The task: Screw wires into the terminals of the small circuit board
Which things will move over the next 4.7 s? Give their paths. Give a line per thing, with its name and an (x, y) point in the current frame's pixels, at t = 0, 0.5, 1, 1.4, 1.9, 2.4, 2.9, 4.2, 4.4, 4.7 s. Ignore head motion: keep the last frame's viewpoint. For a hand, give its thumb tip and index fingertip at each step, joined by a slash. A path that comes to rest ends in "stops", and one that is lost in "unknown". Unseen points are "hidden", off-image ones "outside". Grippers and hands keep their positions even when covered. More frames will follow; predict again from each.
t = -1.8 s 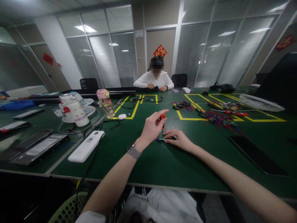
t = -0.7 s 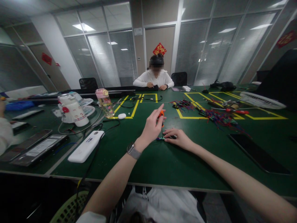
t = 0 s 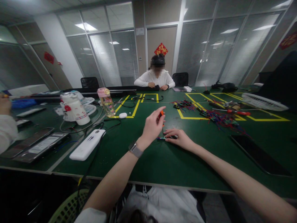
orange and black screwdriver: (162, 123) (167, 125) (159, 122) (169, 124) (165, 122) (162, 123) stops
left hand: (164, 117)/(166, 108) (171, 123)/(179, 112) (160, 117)/(160, 107) (169, 119)/(176, 112) (166, 118)/(171, 108) (166, 118)/(168, 110) (168, 119)/(167, 112) (163, 115)/(167, 109) (164, 116)/(168, 110) (166, 116)/(167, 112)

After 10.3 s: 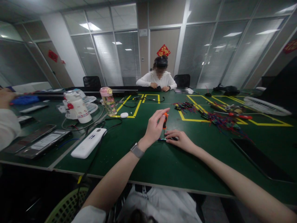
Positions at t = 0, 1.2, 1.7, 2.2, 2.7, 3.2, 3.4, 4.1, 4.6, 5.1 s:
left hand: (165, 116)/(171, 110) (163, 114)/(166, 112) (169, 117)/(169, 114) (172, 119)/(174, 117) (168, 117)/(172, 109) (168, 117)/(174, 111) (169, 118)/(173, 112) (173, 122)/(174, 116) (167, 117)/(172, 112) (165, 116)/(171, 111)

